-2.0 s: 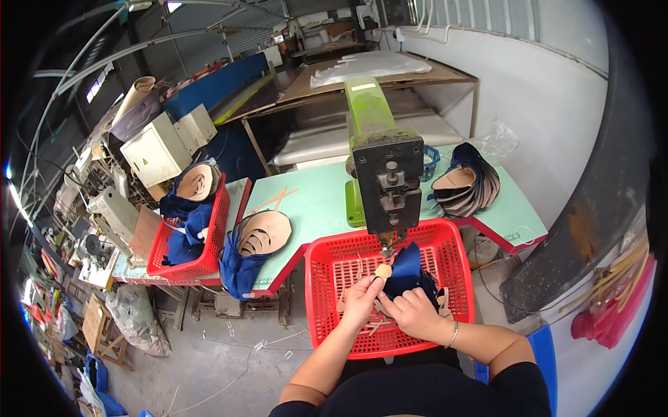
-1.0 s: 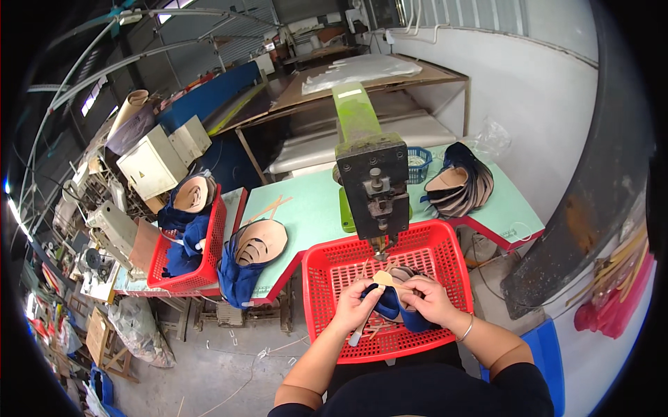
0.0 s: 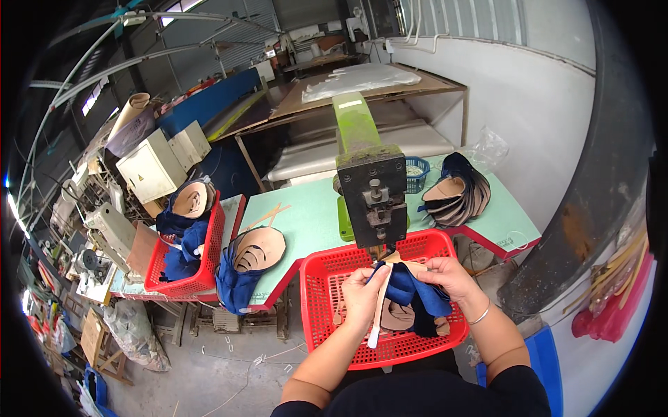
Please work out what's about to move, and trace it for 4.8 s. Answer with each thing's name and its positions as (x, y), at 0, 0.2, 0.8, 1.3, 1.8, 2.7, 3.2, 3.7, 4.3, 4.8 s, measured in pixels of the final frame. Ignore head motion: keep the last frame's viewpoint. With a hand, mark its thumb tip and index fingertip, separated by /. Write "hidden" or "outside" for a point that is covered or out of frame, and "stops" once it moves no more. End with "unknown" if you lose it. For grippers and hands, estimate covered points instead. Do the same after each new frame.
navy shoe upper with beige lining: (409, 286) (406, 281) (399, 278) (388, 282) (372, 307) (261, 242) (257, 245) stops
navy shoe upper with beige lining: (408, 319) (408, 319) (408, 319) (408, 319) (408, 319) (408, 319) (400, 306) (398, 304) (380, 311) (382, 306)
left hand: (384, 268)/(381, 275) (379, 269)/(377, 275) (366, 270)/(364, 273) (346, 283)/(346, 287) (337, 305)/(335, 302) (248, 248)/(239, 246) (317, 269)/(318, 261) (397, 293)/(396, 298) (361, 307)/(342, 290) (371, 306)/(367, 303)
right hand: (420, 274)/(416, 272) (416, 266)/(414, 266) (404, 264)/(404, 263) (381, 270)/(387, 254) (376, 317)/(375, 282) (400, 307)/(394, 311) (416, 300)/(422, 289) (418, 304)/(419, 288) (384, 313)/(384, 309) (391, 290)/(393, 290)

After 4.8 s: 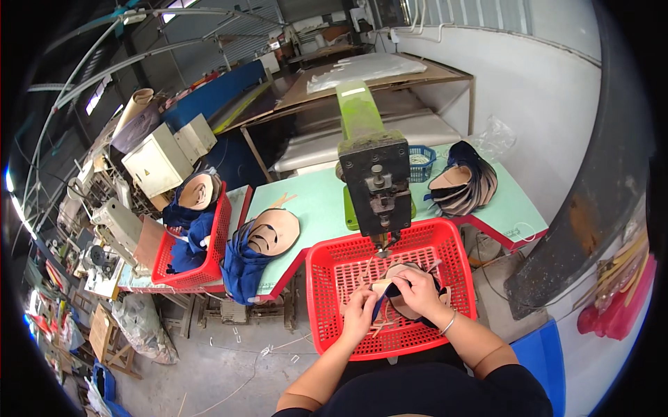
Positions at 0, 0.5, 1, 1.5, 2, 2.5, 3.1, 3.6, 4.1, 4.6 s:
navy shoe upper with beige lining: (386, 295) (393, 297) (404, 283) (405, 268) (390, 268) (369, 270) (352, 259) (349, 268) (371, 278) (375, 281)
left hand: (377, 296)/(373, 292) (386, 295)/(385, 283) (392, 277)/(394, 275) (394, 258)/(391, 266) (371, 267)/(372, 271) (354, 259)/(352, 266) (357, 230)/(361, 234) (350, 243)/(350, 248) (350, 266)/(354, 271) (351, 272)/(357, 279)
right hand: (397, 279)/(399, 279) (409, 269)/(402, 273) (416, 253)/(412, 258) (422, 235)/(421, 242) (400, 241)/(402, 242) (393, 249)/(389, 244) (392, 253)/(390, 256) (388, 256)/(386, 259) (396, 266)/(393, 269) (393, 268)/(391, 271)

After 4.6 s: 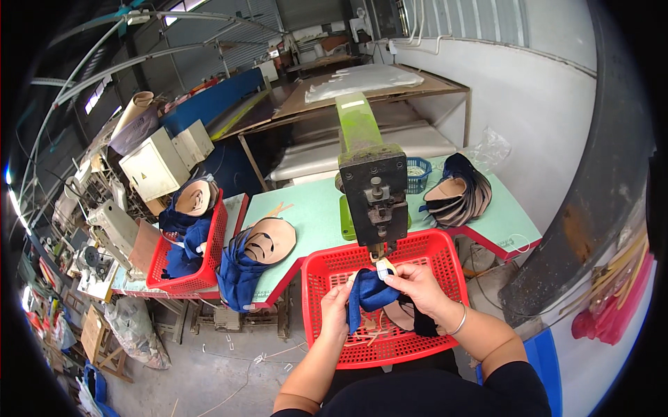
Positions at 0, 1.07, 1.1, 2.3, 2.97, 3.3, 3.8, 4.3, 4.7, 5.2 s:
navy shoe upper with beige lining: (372, 290) (397, 288) (398, 288) (399, 278) (403, 278) (386, 281) (390, 284) stops
left hand: (347, 282)/(353, 288) (369, 275)/(369, 271) (375, 274)/(375, 271) (376, 267)/(377, 271) (379, 266)/(379, 272) (375, 264)/(374, 268) (371, 269)/(370, 272) (373, 269)/(373, 269) (363, 275)/(364, 274) (366, 274)/(368, 273)
right hand: (389, 277)/(387, 280) (394, 272)/(394, 273) (394, 271)/(395, 272) (398, 263)/(396, 256) (399, 258)/(398, 256) (396, 268)/(397, 261) (390, 266)/(388, 250) (401, 270)/(403, 268) (391, 269)/(396, 266) (395, 266)/(396, 260)

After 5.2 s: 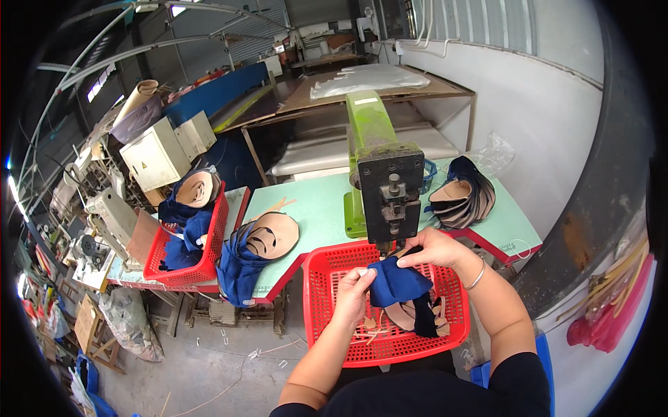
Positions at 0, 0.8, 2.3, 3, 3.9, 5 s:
navy shoe upper with beige lining: (397, 281) (389, 292) (394, 317) (410, 302) (416, 282) (405, 273)
left hand: (371, 272)/(372, 271) (380, 284)/(379, 286) (381, 308)/(383, 302) (395, 285)/(395, 287) (390, 263)/(386, 271) (371, 254)/(375, 258)
right hand: (401, 265)/(402, 259) (396, 287)/(398, 274) (398, 308)/(388, 302) (410, 291)/(413, 295) (425, 270)/(421, 272) (412, 261)/(413, 261)

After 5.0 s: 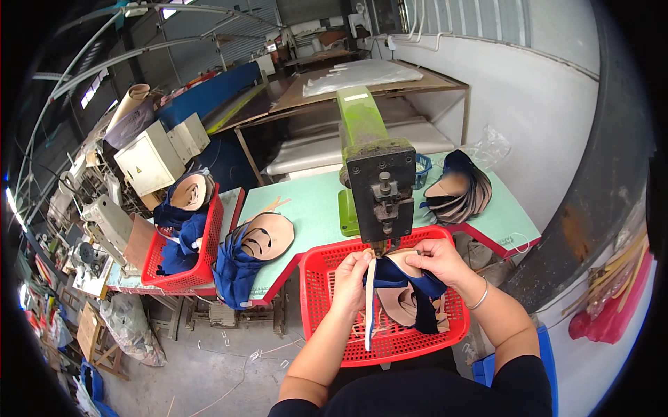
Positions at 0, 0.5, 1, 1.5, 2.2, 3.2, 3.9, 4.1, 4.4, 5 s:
navy shoe upper with beige lining: (401, 271) (399, 269) (399, 268) (380, 278) (381, 299) (289, 243) (265, 238) stops
navy shoe upper with beige lining: (409, 308) (409, 308) (409, 308) (409, 308) (409, 308) (409, 308) (406, 299) (404, 297) (377, 299) (371, 299)
left hand: (366, 253)/(370, 257) (366, 251)/(368, 255) (364, 252)/(366, 256) (338, 267)/(342, 268) (341, 321)/(343, 313) (268, 237)/(265, 237) (366, 276)/(364, 275) (408, 291)/(410, 300) (372, 294)/(373, 299) (370, 312)/(370, 301)
right hand: (408, 259)/(409, 259) (408, 261)/(410, 257) (407, 259)/(410, 256) (385, 266)/(395, 261) (397, 314)/(403, 323) (382, 313)/(374, 316) (417, 298)/(428, 283) (416, 305)/(420, 287) (427, 289)/(428, 274) (383, 312)/(387, 306)

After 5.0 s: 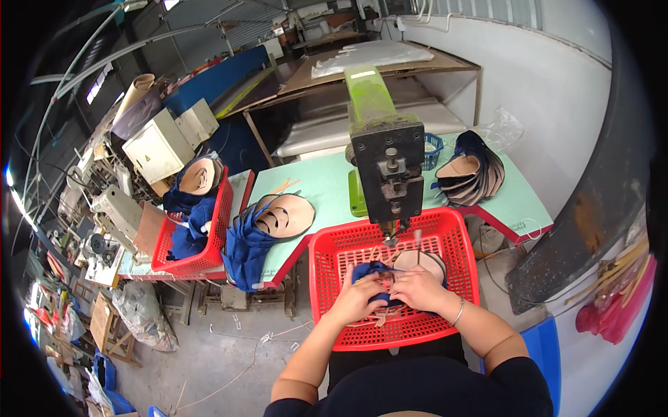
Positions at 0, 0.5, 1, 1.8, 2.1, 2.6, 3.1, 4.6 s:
navy shoe upper with beige lining: (376, 281) (390, 290) (401, 283) (412, 258) (410, 257) (387, 262) (365, 257) (377, 272)
left hand: (379, 295)/(379, 283) (389, 285)/(386, 276) (395, 278)/(393, 269) (402, 250)/(398, 255) (393, 252)/(390, 258) (364, 254)/(361, 261) (359, 231)/(355, 236) (357, 261)/(359, 270)
right hand: (392, 295)/(396, 289) (405, 267)/(406, 266) (416, 254)/(413, 256) (431, 229)/(428, 232) (421, 228)/(421, 232) (399, 236)/(397, 234) (401, 239)/(399, 239) (400, 248)/(395, 248)

